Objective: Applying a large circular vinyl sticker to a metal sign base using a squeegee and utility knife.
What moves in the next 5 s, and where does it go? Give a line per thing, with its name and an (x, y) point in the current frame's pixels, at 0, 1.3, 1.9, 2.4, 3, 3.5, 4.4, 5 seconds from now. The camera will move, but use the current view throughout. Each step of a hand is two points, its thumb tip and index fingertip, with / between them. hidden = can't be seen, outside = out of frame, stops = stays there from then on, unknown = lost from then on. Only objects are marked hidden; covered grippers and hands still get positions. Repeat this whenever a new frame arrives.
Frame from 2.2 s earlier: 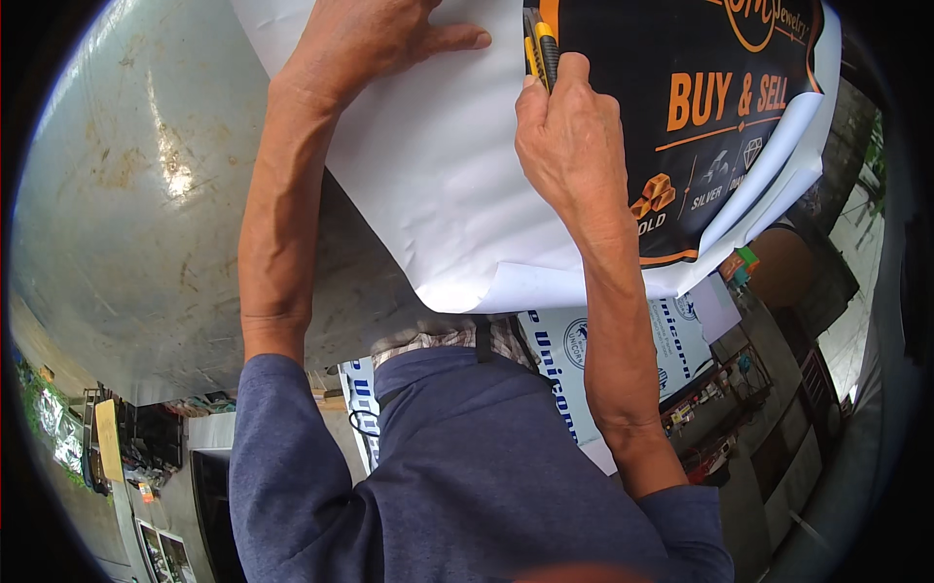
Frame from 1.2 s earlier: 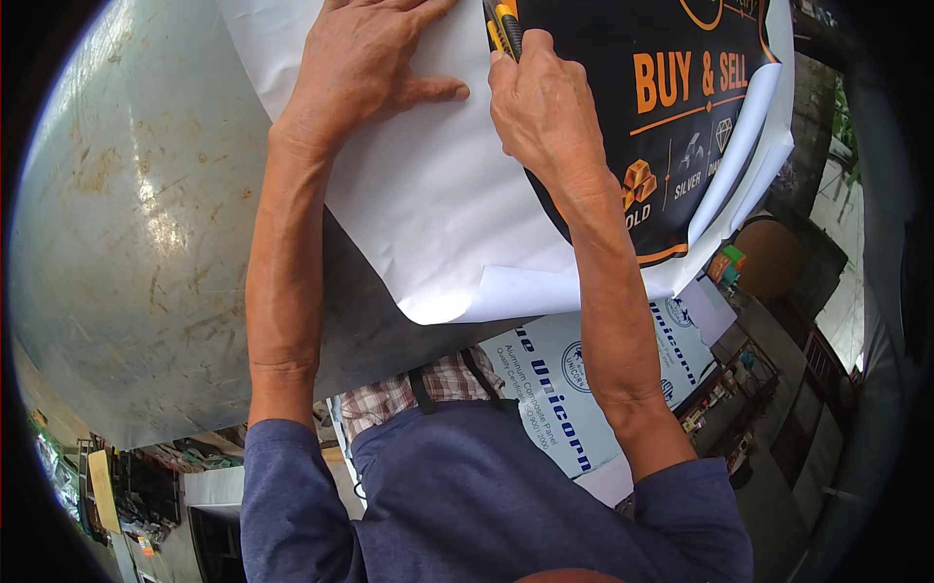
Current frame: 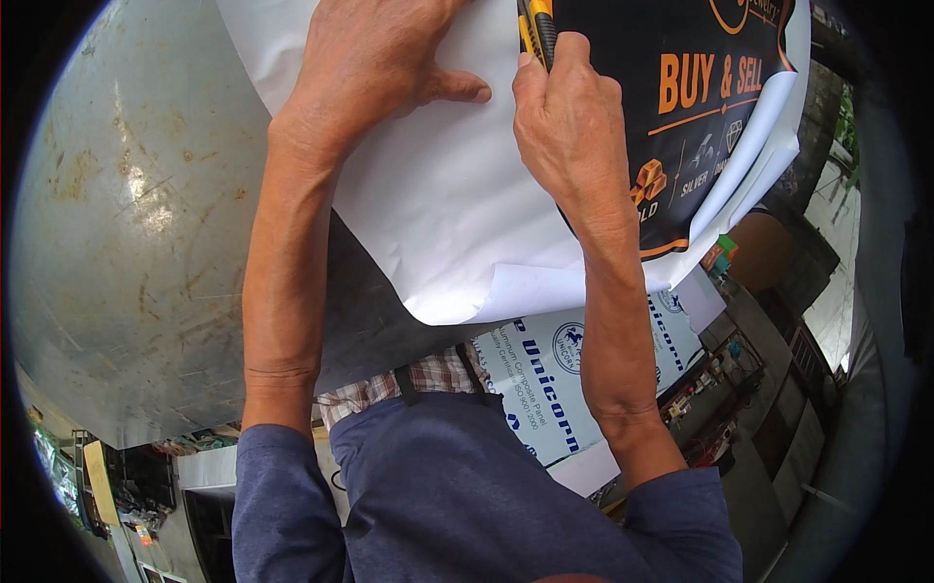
yellow and black utility knife: (540, 32) (541, 51) (548, 53) (545, 53) (542, 55) (542, 58) (544, 71) (544, 78)
left hand: (466, 79)/outside (470, 83)/outside (472, 50)/outside (478, 126)/(479, 35) unknown
right hand: (521, 66)/(545, 76) (525, 81)/(546, 95) (539, 84)/(555, 97) (536, 83)/(555, 92) (529, 89)/(549, 96) (528, 94)/(548, 101) (531, 108)/(549, 115) (532, 116)/(552, 121)

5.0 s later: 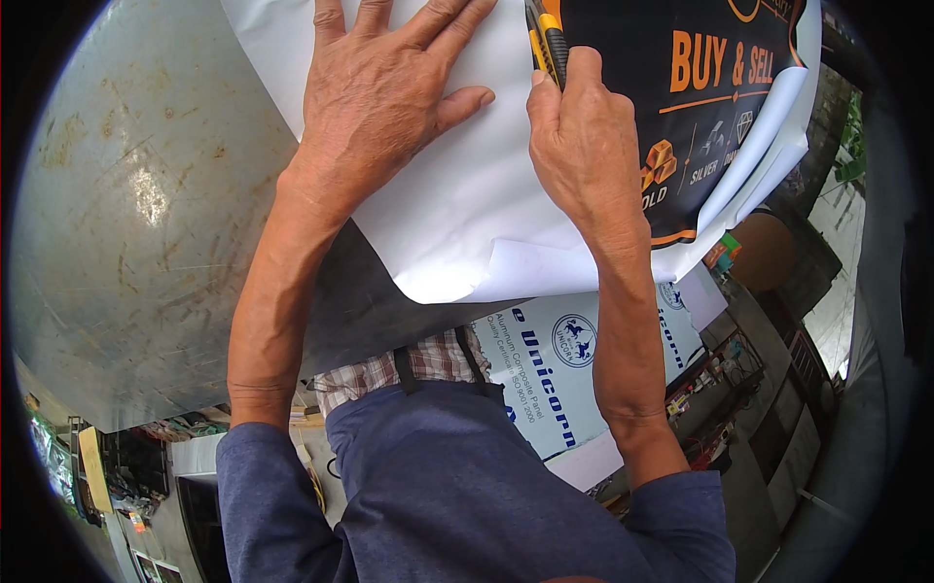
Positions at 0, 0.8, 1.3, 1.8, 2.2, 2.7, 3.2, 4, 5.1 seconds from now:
yellow and black utility knife: (550, 44) (554, 54) (554, 61) (550, 59) (556, 51) (552, 59) (552, 59) (554, 69) (557, 72)
white vinyl sheet with black and orange printed sticker: (557, 98) (559, 101) (558, 103) (556, 105) (568, 116) (559, 102) (558, 102) (558, 104) (561, 110)
right hand: (537, 82)/(558, 89) (537, 93)/(558, 100) (539, 99)/(561, 103) (542, 98)/(561, 106) (560, 92)/(573, 92) (538, 98)/(561, 104) (540, 100)/(560, 105) (543, 108)/(563, 113) (547, 108)/(568, 117)

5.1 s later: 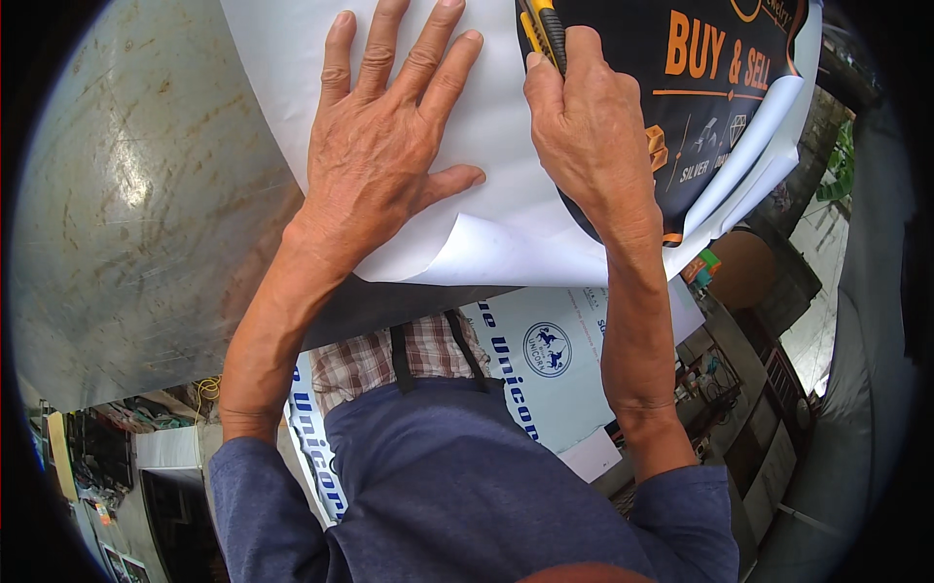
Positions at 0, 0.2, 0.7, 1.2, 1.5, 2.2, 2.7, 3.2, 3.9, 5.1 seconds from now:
yellow and black utility knife: (546, 29) (543, 28) (543, 31) (525, 28) (542, 40) (541, 46) (550, 57) (542, 53) (542, 64) (542, 78)
white vinyl sheet with black and orange printed sticker: (549, 69) (545, 67) (544, 67) (529, 62) (543, 70) (541, 70) hidden hidden hidden hidden
left hand: (470, 177)/(489, 38) (467, 180)/(490, 38) (466, 175)/(487, 38) (473, 124)/(472, 14) (472, 176)/(465, 44) (484, 98)/(492, 8) unknown
right hand: (533, 65)/(556, 79) (532, 67)/(554, 78) (531, 71)/(552, 82) (525, 75)/(549, 83) (530, 80)/(553, 88) (530, 85)/(555, 94) (535, 94)/(558, 102) (531, 95)/(555, 101) (530, 105)/(552, 111) (532, 122)/(553, 125)

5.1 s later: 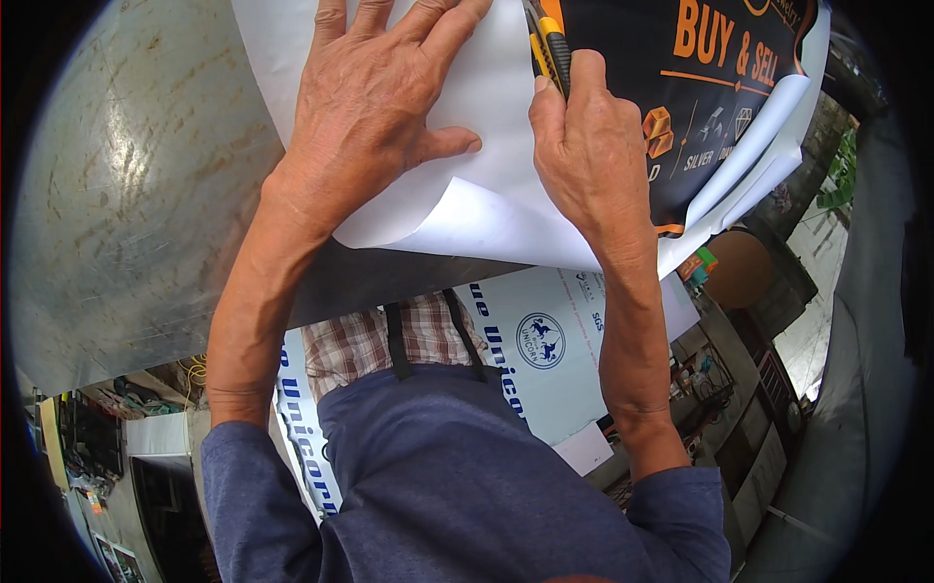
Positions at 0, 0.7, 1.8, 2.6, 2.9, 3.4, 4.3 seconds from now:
yellow and black utility knife: (552, 48) (535, 38) (524, 35) (521, 38) (520, 43) (520, 49) (514, 64)
white vinyl sheet with black and orange printed sticker: hidden (547, 44) (541, 53) (532, 52) hidden hidden (518, 59)
right hand: (540, 91)/(561, 96) (538, 73)/(551, 83) (515, 81)/(542, 84) (509, 86)/(537, 90) (509, 90)/(536, 92) (508, 96)/(536, 99) (506, 111)/(534, 116)

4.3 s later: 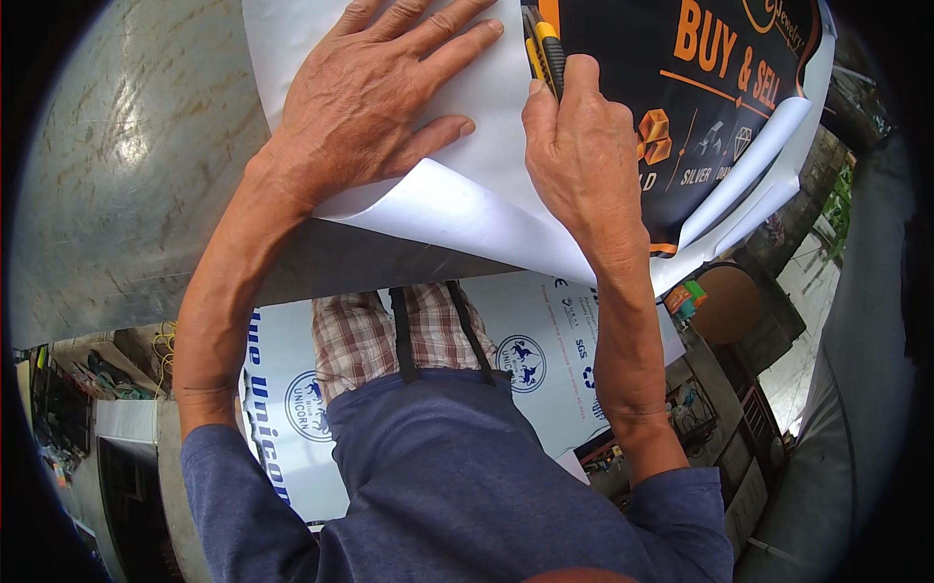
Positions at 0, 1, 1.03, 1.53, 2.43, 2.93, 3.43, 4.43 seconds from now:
yellow and black utility knife: (546, 52) (546, 65) (546, 65) (544, 73) (545, 69) (538, 67) (528, 69) (529, 68)
white vinyl sheet with black and orange printed sticker: (552, 45) hidden hidden hidden (554, 82) (543, 76) (535, 72) (534, 73)
right hand: (534, 93)/(558, 101) (535, 105)/(558, 111) (534, 105)/(557, 112) (533, 113)/(557, 119) (542, 113)/(564, 122) (531, 108)/(554, 115) (517, 110)/(542, 117) (528, 111)/(551, 120)

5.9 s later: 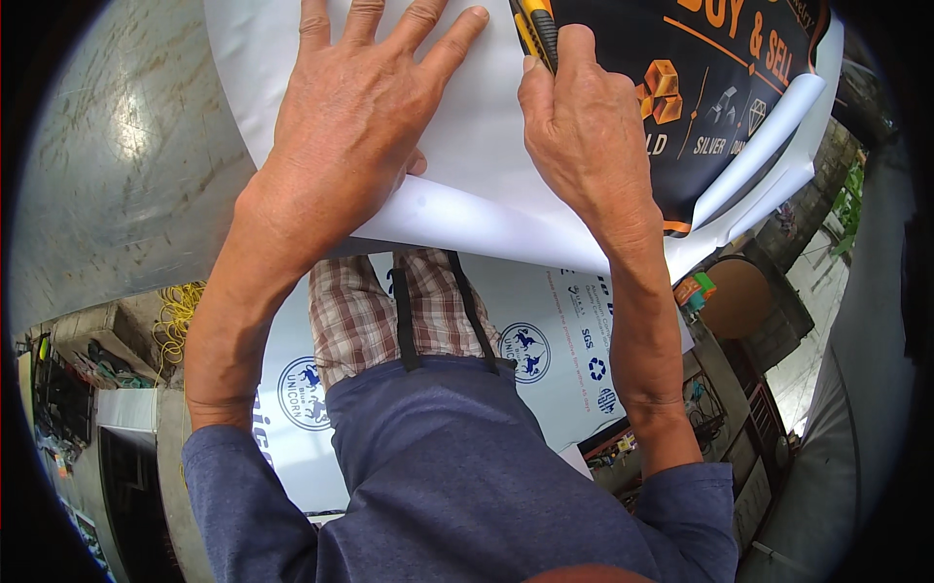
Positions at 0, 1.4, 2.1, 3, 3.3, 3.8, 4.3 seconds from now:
yellow and black utility knife: (537, 29) (536, 39) (537, 50) (540, 55) (539, 60) (547, 67) (532, 57)
white vinyl sheet with black and orange printed sticker: (546, 32) hidden hidden (541, 41) (544, 40) (548, 40) (530, 21)
right hand: (532, 71)/(556, 76) (532, 85)/(555, 90) (535, 95)/(558, 100) (535, 100)/(560, 103) (539, 104)/(562, 108) (541, 109)/(566, 112) (540, 97)/(560, 100)

